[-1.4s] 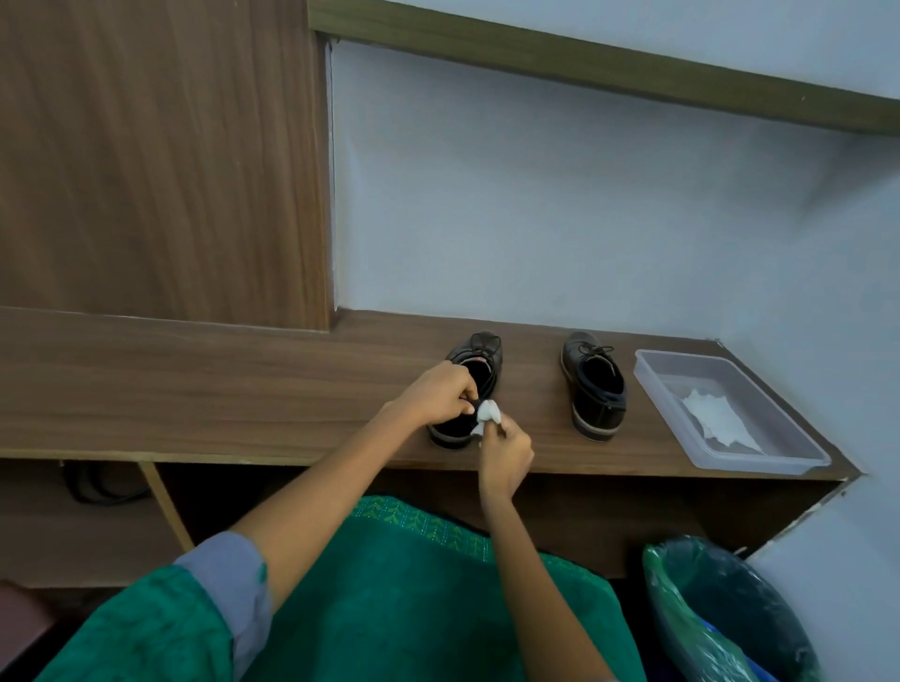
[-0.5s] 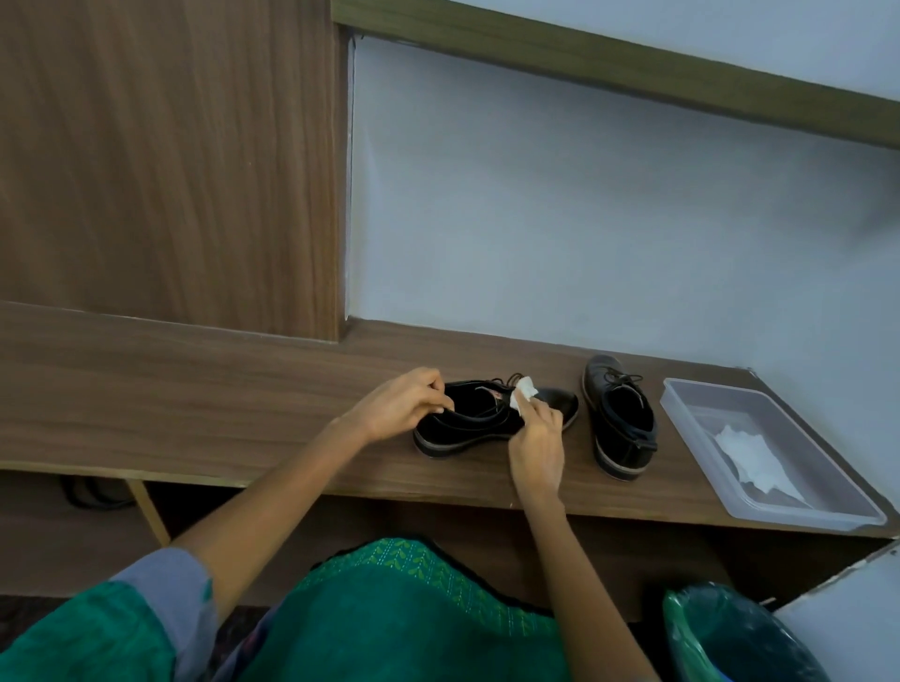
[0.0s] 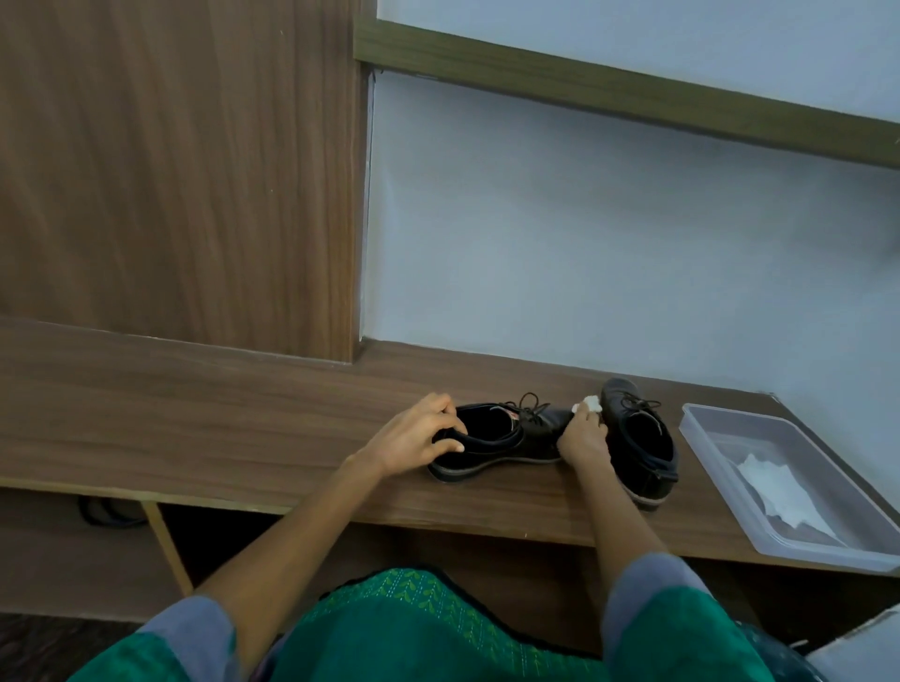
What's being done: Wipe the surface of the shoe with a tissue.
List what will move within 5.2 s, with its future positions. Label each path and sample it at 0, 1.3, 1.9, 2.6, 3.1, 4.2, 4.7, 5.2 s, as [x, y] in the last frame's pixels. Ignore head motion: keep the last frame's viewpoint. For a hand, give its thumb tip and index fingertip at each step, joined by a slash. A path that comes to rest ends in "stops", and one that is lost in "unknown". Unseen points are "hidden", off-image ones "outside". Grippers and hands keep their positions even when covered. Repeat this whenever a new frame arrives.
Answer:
black lace-up shoe: [506, 436] [519, 441] [522, 438] [521, 444] [521, 444] [497, 438] [488, 428] [495, 425]
crumpled white tissue: [588, 406] [524, 496] [496, 501] [530, 498] [540, 507] [520, 401] [518, 393] [502, 401]
left hand: [463, 443]/[467, 428] [493, 437]/[501, 426] [487, 462]/[499, 441] [497, 479]/[503, 440] [505, 477]/[503, 438] [457, 460]/[468, 431] [433, 442]/[444, 423] [436, 444]/[446, 424]
right hand: [574, 437]/[585, 405] [532, 493]/[532, 498] [491, 497]/[491, 497] [533, 495]/[526, 493] [528, 509]/[535, 503] [535, 419]/[518, 397] [527, 408]/[511, 391] [524, 429]/[499, 401]

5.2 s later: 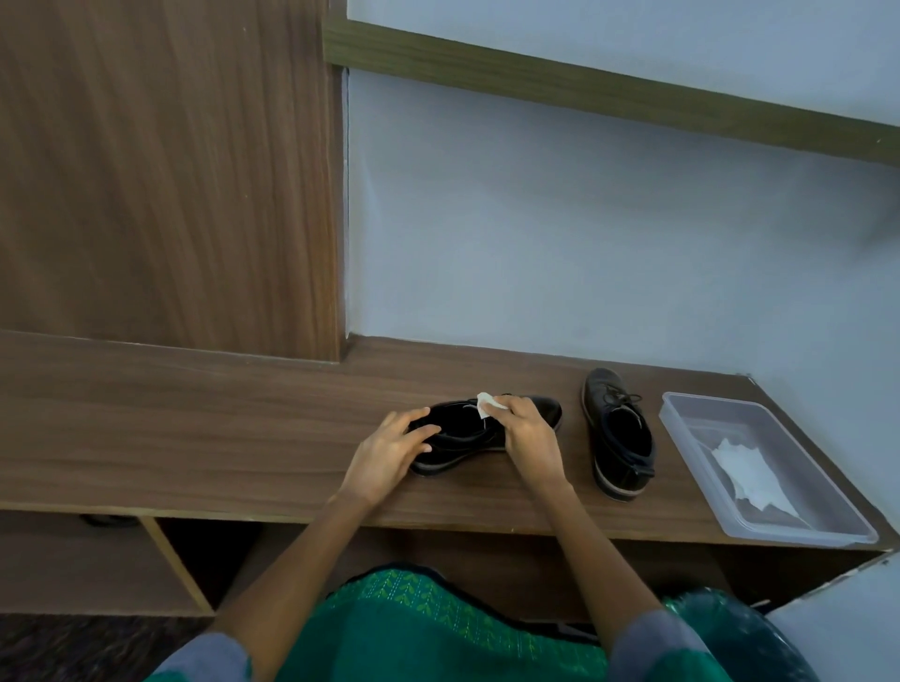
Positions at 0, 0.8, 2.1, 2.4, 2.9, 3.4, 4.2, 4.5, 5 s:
black lace-up shoe: [481, 429] [480, 428] [489, 429] [503, 412] [513, 381] [505, 387] stops
black lace-up shoe: [617, 430] [617, 430] [617, 430] [617, 430] [617, 430] [616, 417] [562, 452] [558, 454] [565, 451]
crumpled white tissue: [488, 404] [523, 410] [536, 412] [539, 392] [645, 392] [691, 444] [553, 445] [598, 450] [552, 456]
left hand: [424, 450]/[434, 430] [425, 446]/[434, 424] [443, 457]/[442, 447] [470, 413]/[463, 411] [527, 406]/[520, 392] [647, 468]/[637, 450] [520, 467]/[529, 448] [521, 466]/[528, 449] [518, 458]/[524, 446]
right hand: [509, 430]/[485, 404] [545, 423]/[524, 403] [555, 422]/[539, 409] [557, 404]/[540, 390] [660, 415]/[647, 394] [696, 457]/[695, 439] [565, 479]/[553, 447] [590, 480]/[599, 443] [539, 503]/[553, 460]

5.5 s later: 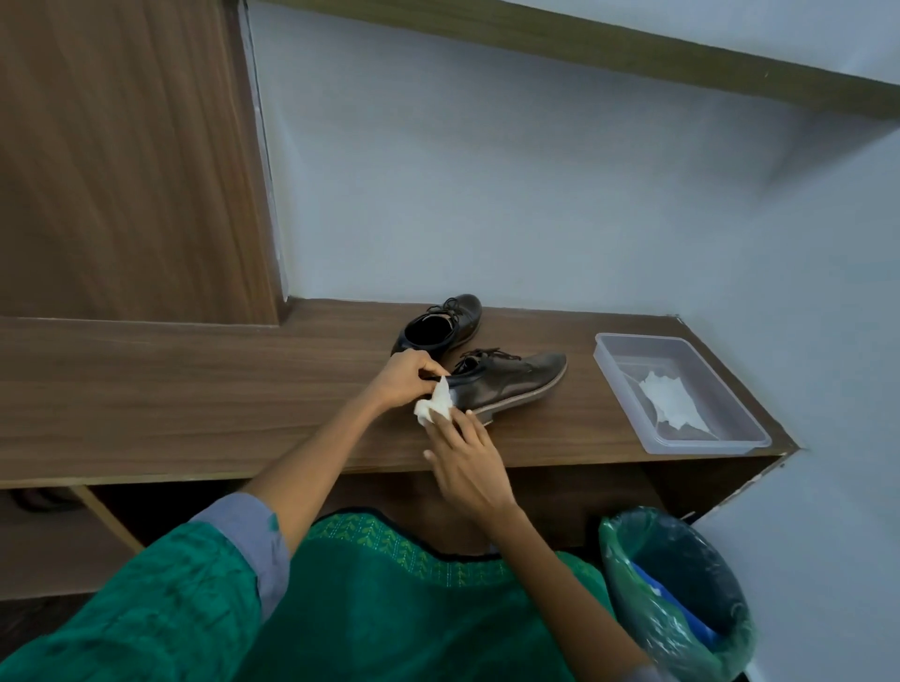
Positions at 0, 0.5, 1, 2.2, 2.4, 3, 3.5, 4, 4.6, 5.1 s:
black lace-up shoe: [495, 384] [500, 382] [497, 402] [499, 398] [495, 399] [499, 399] [498, 398] [495, 397] [487, 391] [492, 414]
crumpled white tissue: [435, 404] [451, 386] [505, 388] [563, 359] [534, 364] [593, 407] [526, 399] [560, 383] [500, 400] [518, 368]
left hand: [438, 387]/[447, 374] [442, 387]/[451, 374] [444, 397]/[456, 386] [423, 419]/[447, 394] [425, 415]/[447, 391] [433, 399]/[444, 389] [433, 405]/[446, 392] [433, 402]/[446, 392] [457, 408]/[464, 403] [511, 371]/[511, 342]
right hand: [434, 449]/[433, 422] [432, 435]/[434, 409] [493, 413]/[491, 397] [537, 377]/[537, 360] [523, 383]/[522, 364] [544, 388]/[573, 397] [525, 423]/[520, 393] [558, 394]/[558, 383] [512, 405]/[504, 391] [533, 374]/[514, 362]

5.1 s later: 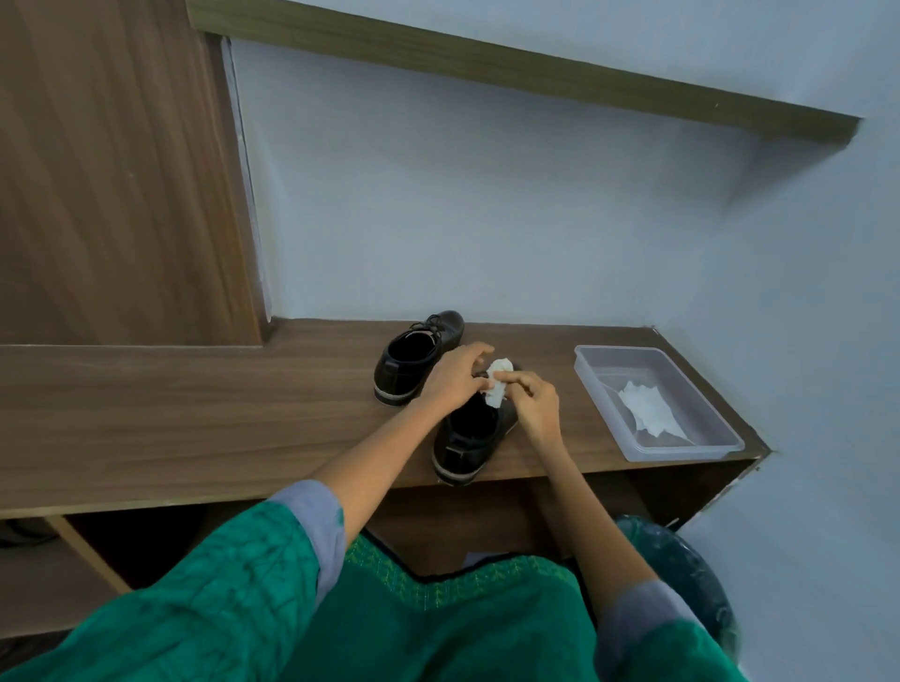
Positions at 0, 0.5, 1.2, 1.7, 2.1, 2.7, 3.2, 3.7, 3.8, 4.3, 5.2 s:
black lace-up shoe: [474, 427] [477, 418] [505, 401] stops
crumpled white tissue: [498, 381] [454, 365] [473, 349] [476, 374] [470, 361] [485, 420] [474, 398] [475, 427] [478, 443] [483, 445] [487, 421]
left hand: [491, 384]/[490, 356] [454, 358]/[454, 355] [462, 340]/[468, 336] [467, 374]/[473, 370] [456, 365]/[464, 358] [488, 429]/[486, 415] [476, 401]/[473, 398] [476, 427]/[476, 424] [479, 438]/[479, 436] [486, 447]/[480, 445] [488, 424]/[482, 419]
right hand: [513, 387]/[494, 376] [489, 413]/[496, 390] [520, 405]/[529, 390] [512, 464]/[535, 399] [509, 457]/[530, 402] [507, 459]/[530, 402] [510, 447]/[531, 409] [507, 452]/[527, 415] [505, 454]/[526, 418] [507, 448]/[532, 414] [513, 453]/[533, 420]

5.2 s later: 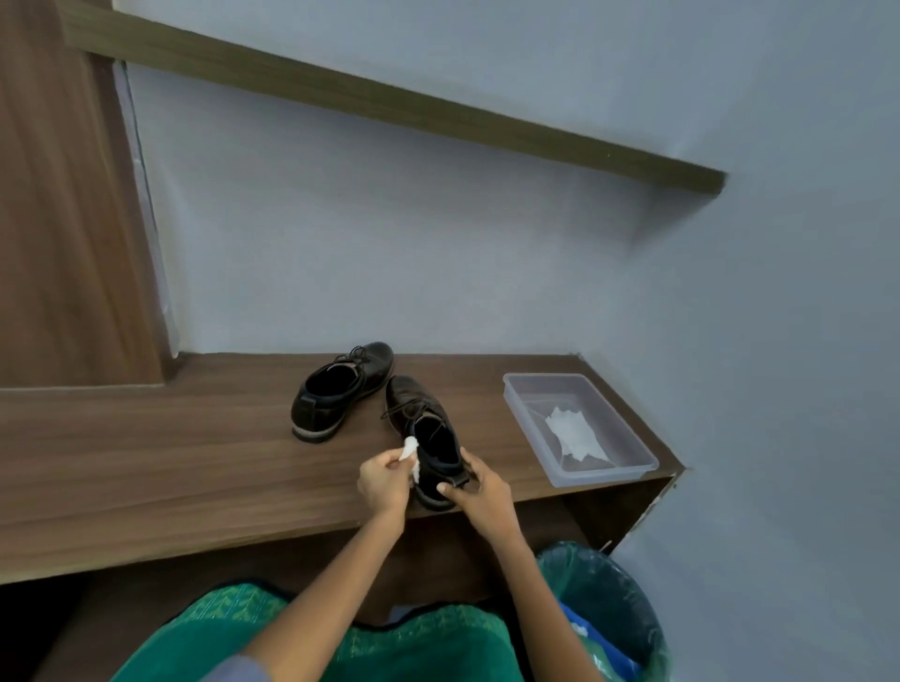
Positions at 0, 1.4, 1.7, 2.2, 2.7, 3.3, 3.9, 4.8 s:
black lace-up shoe: [426, 437] [424, 438] [427, 441] [425, 439] [426, 440] [426, 440] [424, 434] [458, 466]
crumpled white tissue: [411, 454] [407, 476] [414, 490] [440, 512] [486, 499] [435, 516] [400, 465] [410, 396]
left hand: [411, 456]/[406, 452] [395, 484]/[398, 476] [407, 496]/[411, 496] [445, 514]/[440, 516] [405, 510]/[407, 483] [421, 512]/[424, 502] [393, 460]/[387, 459] [399, 392]/[406, 392]
right hand: [437, 486]/[459, 450] [448, 492]/[463, 454] [448, 492]/[464, 458] [448, 503]/[468, 478] [488, 498]/[494, 493] [431, 521]/[428, 517] [427, 465]/[463, 440] [491, 501]/[509, 461]

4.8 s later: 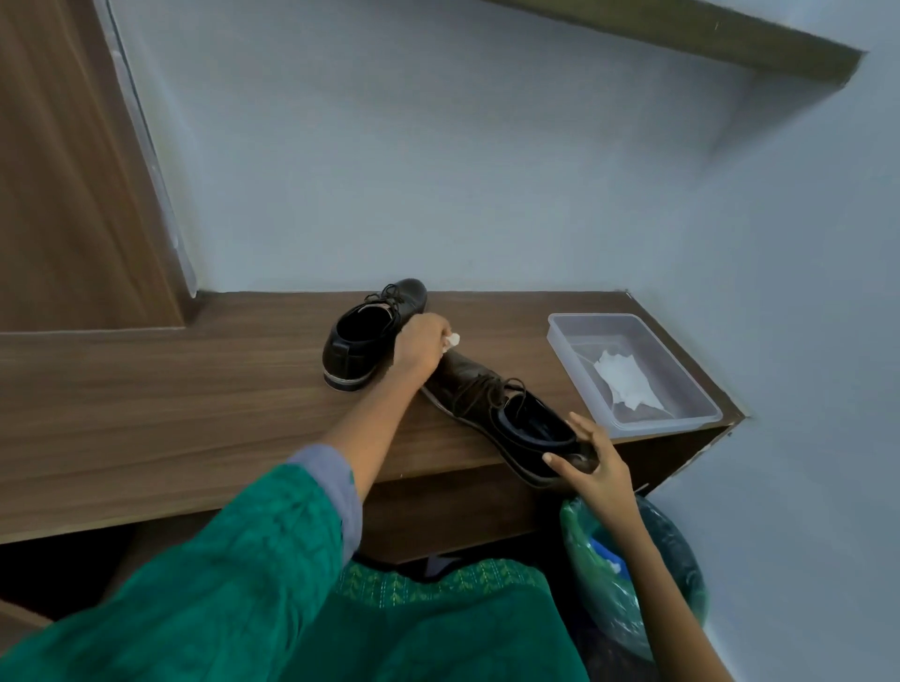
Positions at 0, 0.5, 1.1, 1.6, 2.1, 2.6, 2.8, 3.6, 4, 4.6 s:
black lace-up shoe: [506, 418] [502, 414] [502, 404] [494, 408] [496, 404] [443, 414] [445, 409] [445, 413] [448, 414] [456, 401]
crumpled white tissue: [450, 340] [414, 359] [489, 441] [500, 406] [546, 369] [470, 360] [500, 354] [452, 374] [452, 361] [510, 349]
left hand: [438, 336]/[445, 336] [400, 361]/[401, 369] [480, 443]/[478, 443] [489, 397]/[494, 392] [481, 401]/[466, 383] [419, 381]/[423, 369] [418, 378]/[422, 367] [398, 391]/[397, 394] [397, 391]/[397, 391] [405, 386]/[405, 387]
right hand: [545, 458]/[565, 414] [546, 454]/[560, 423] [533, 450]/[551, 424] [505, 400]/[498, 377] [558, 363]/[561, 345] [494, 371]/[472, 351] [519, 377]/[496, 356] [468, 389]/[448, 372] [460, 378]/[451, 371] [529, 353]/[518, 347]

